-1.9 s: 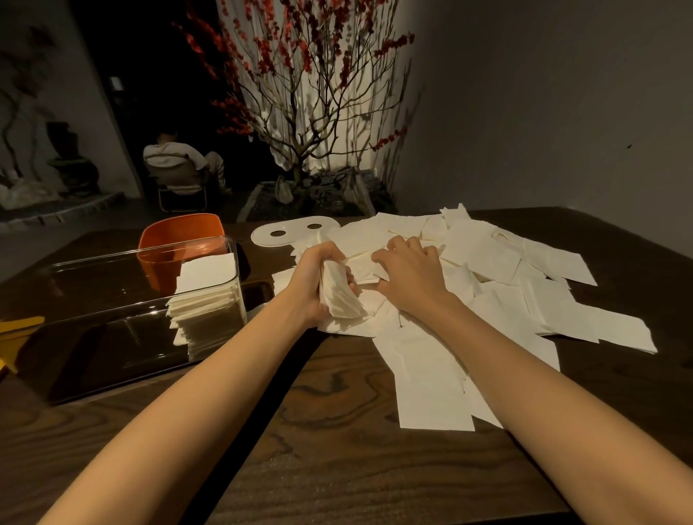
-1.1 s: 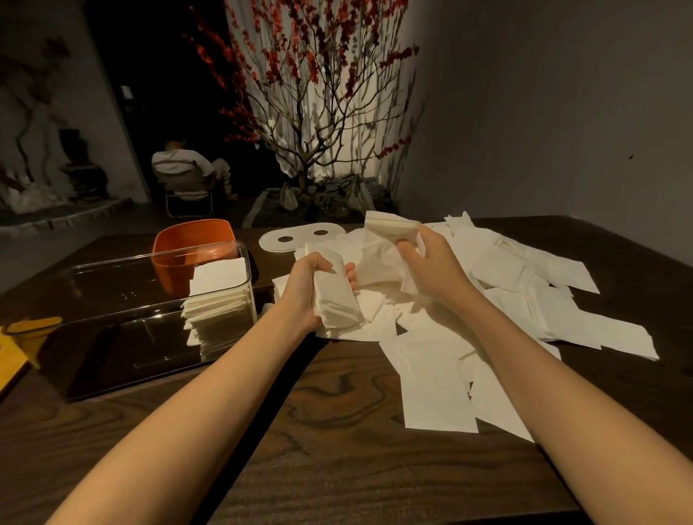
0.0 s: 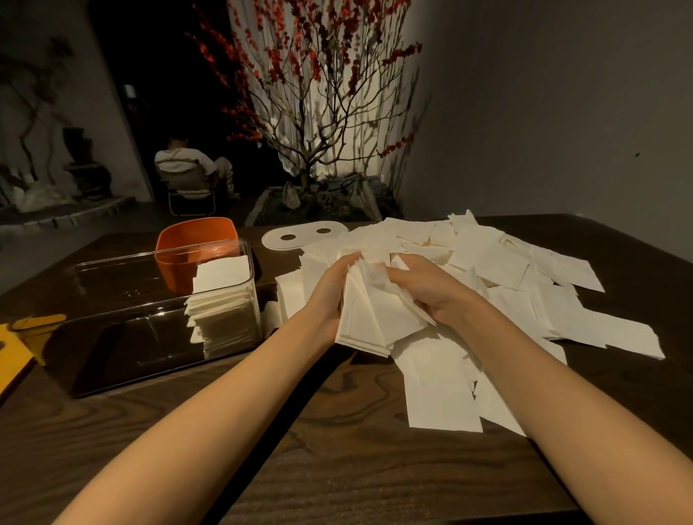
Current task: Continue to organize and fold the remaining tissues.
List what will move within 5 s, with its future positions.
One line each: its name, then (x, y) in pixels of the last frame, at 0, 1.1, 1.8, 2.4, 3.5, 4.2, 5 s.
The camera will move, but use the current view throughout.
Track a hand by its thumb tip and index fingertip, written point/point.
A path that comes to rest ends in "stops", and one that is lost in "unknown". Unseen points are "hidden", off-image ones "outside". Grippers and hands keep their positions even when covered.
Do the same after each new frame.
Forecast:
small handful of white tissues: (395, 303) (395, 312) (405, 310) (409, 297) (409, 288) (412, 266) (407, 280)
left hand: (368, 258)/(379, 271) (342, 254)/(367, 259) (357, 254)/(383, 265) (367, 243)/(404, 257) (378, 252)/(394, 266) (377, 278)/(378, 287) (387, 274)/(384, 277)
right hand: (359, 261)/(369, 264) (360, 290)/(357, 254) (368, 287)/(374, 274) (379, 267)/(384, 264) (379, 255)/(396, 257) (403, 246)/(390, 246) (393, 255)/(380, 256)

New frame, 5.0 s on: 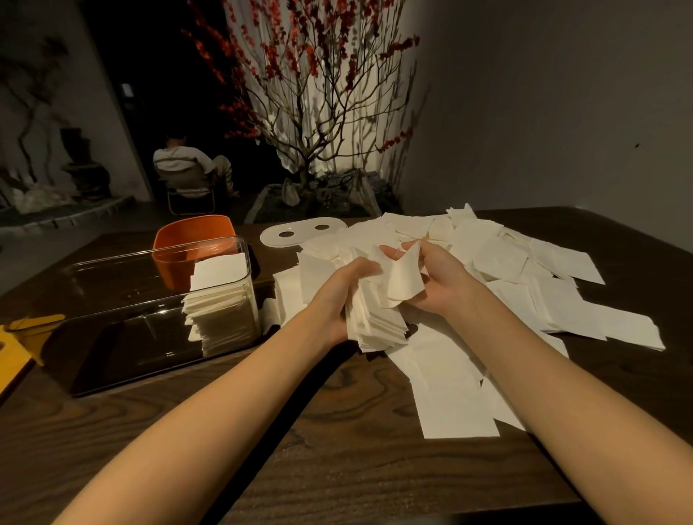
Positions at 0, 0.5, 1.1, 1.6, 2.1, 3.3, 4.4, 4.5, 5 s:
thick stack of folded white tissues: (375, 314) (374, 309) (375, 302) (372, 296) (359, 304) (338, 321) stops
small handful of white tissues: (405, 275) (406, 284) (381, 278) hidden hidden hidden hidden hidden hidden
left hand: (385, 269)/(382, 272) (376, 263)/(377, 268) (368, 243)/(376, 257) (364, 255)/(377, 261) (333, 268)/(345, 270) (332, 320)/(283, 277) (335, 348)/(294, 276) (336, 349)/(298, 276) (337, 340)/(302, 277)
right hand: (391, 250)/(378, 251) (394, 275)/(396, 263) (386, 251)/(385, 247) (378, 241)/(380, 245) (356, 307)/(349, 292) (388, 273)/(363, 286) (348, 280)/(356, 262) (337, 304)/(352, 257) (337, 336)/(341, 291)

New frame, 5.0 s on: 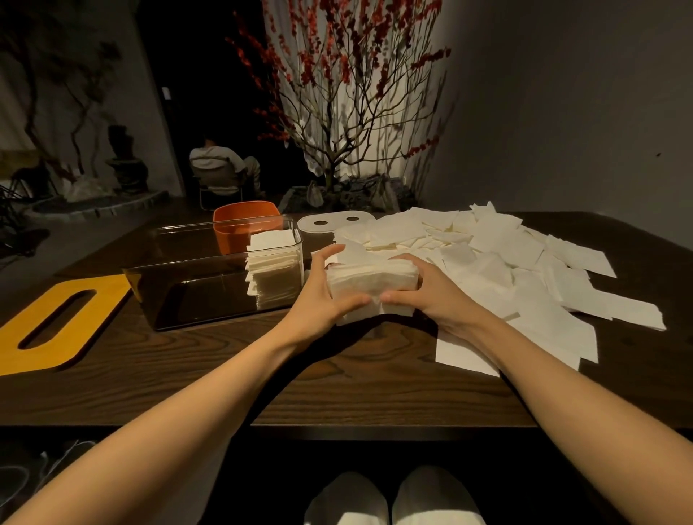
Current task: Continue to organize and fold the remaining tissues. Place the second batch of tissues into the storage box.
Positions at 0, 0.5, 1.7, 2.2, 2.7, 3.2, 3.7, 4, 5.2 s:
thick stack of folded white tissues: (371, 285) (374, 293) (379, 294) (376, 289) (376, 289) (374, 289) (316, 226) (272, 221) (226, 276)
left hand: (371, 300)/(344, 248) (378, 306)/(340, 251) (384, 306)/(343, 246) (378, 302)/(345, 252) (370, 300)/(344, 256) (373, 287)/(357, 266) (319, 211)/(286, 201) (282, 199)/(267, 215) (216, 249)/(218, 250)
right hand: (373, 295)/(376, 262) (392, 259)/(384, 256) (400, 240)/(376, 246) (383, 306)/(389, 243) (378, 310)/(399, 230) (373, 285)/(372, 275) (336, 208)/(335, 224) (292, 212)/(294, 230) (307, 228)/(285, 223)

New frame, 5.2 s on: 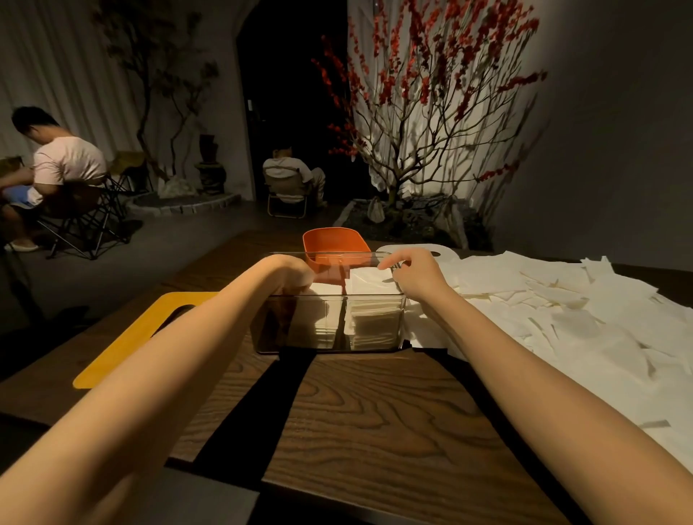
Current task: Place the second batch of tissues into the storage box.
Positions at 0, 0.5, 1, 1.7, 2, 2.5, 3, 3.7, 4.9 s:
thick stack of folded white tissues: (316, 315) (328, 317) stops
loose bunch of white tissues: hidden hidden hidden hidden (476, 343) (472, 324) (460, 317) (463, 323) (497, 347)
left hand: (308, 284)/(308, 284) (324, 291)/(313, 281) (359, 268)/(352, 268) (490, 269)/(495, 273) (478, 304)/(482, 310) (443, 293)/(454, 297) (428, 279)/(444, 279) (427, 284)/(445, 284) (477, 274)/(510, 307)
right hand: (400, 273)/(378, 265) (394, 272)/(382, 261) (401, 266)/(391, 261) (500, 281)/(486, 284) (495, 373)/(480, 319) (486, 333)/(472, 295) (469, 318)/(456, 303) (462, 334)/(452, 305) (509, 333)/(495, 308)

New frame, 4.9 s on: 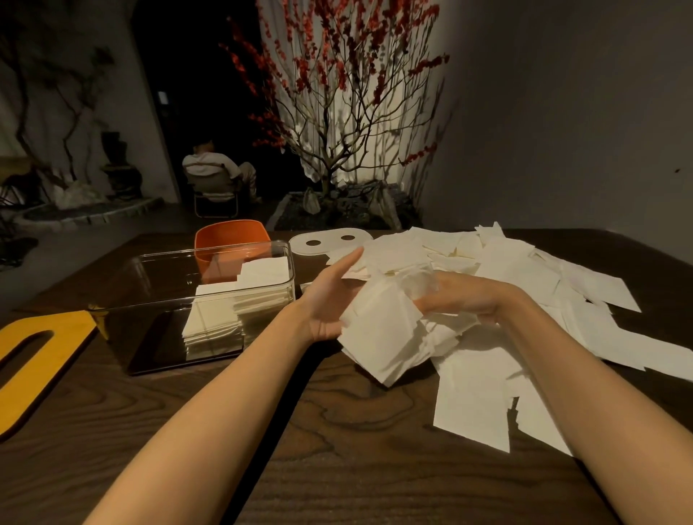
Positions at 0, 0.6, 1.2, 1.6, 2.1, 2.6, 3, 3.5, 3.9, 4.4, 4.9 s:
loose bunch of white tissues: (392, 323) (392, 327) (396, 318) (390, 320) (377, 318) (369, 308) (358, 301) (387, 308) (383, 304) (384, 300) (384, 295)
crumpled handful of white tissues: hidden hidden hidden hidden (452, 307) (452, 281) (451, 276) (437, 303) (435, 301) (435, 296) (437, 294)
left hand: (366, 251)/(401, 280) (400, 311)/(415, 314) (402, 296)/(440, 321) (405, 319)/(429, 316) (392, 315)/(418, 313) (378, 306)/(405, 301) (364, 291)/(370, 275) (394, 298)/(396, 287) (372, 260)/(401, 275) (389, 269)/(420, 296) (375, 249)/(418, 283)
right hand: (402, 307)/(390, 283) (409, 301)/(402, 284) (413, 287)/(412, 269) (407, 292)/(400, 276) (415, 278)/(418, 262) (439, 254)/(436, 251) (442, 255)/(447, 254) (396, 284)/(402, 260) (398, 277)/(404, 272) (400, 266)/(401, 262) (404, 253)/(404, 263)

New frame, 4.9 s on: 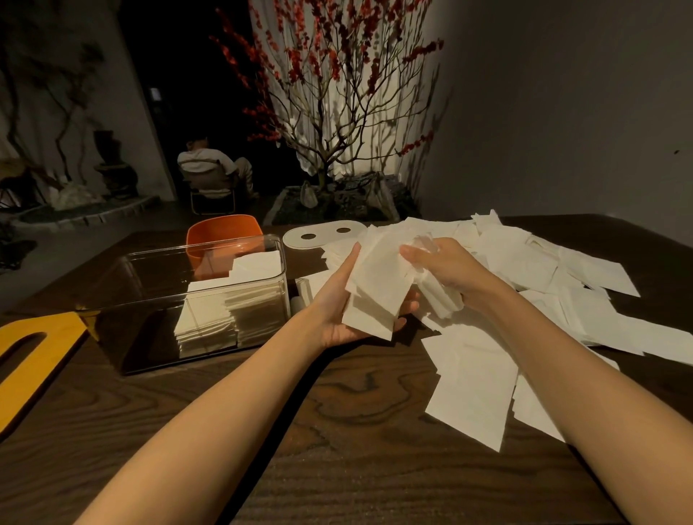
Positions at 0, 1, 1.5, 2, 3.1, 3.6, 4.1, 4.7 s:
loose bunch of white tissues: (379, 287) (386, 290) (392, 290) (383, 290) (373, 287) (375, 277) (368, 287) (364, 285)
crumpled handful of white tissues: (433, 284) (411, 284) (400, 276) (415, 271) (404, 273) (390, 260) (400, 258) (409, 260)
left hand: (368, 240)/(413, 273) (386, 266)/(397, 275) (378, 256)/(409, 273) (375, 258)/(395, 258) (374, 275)/(392, 245) (371, 252)/(390, 251) (363, 260)/(380, 253) (360, 257)/(377, 254)
right hand: (399, 243)/(399, 254) (416, 240)/(418, 256) (410, 236)/(403, 250) (431, 236)/(430, 249) (385, 251)/(388, 245) (354, 268)/(364, 248) (397, 250)/(407, 254) (410, 248)/(400, 251)

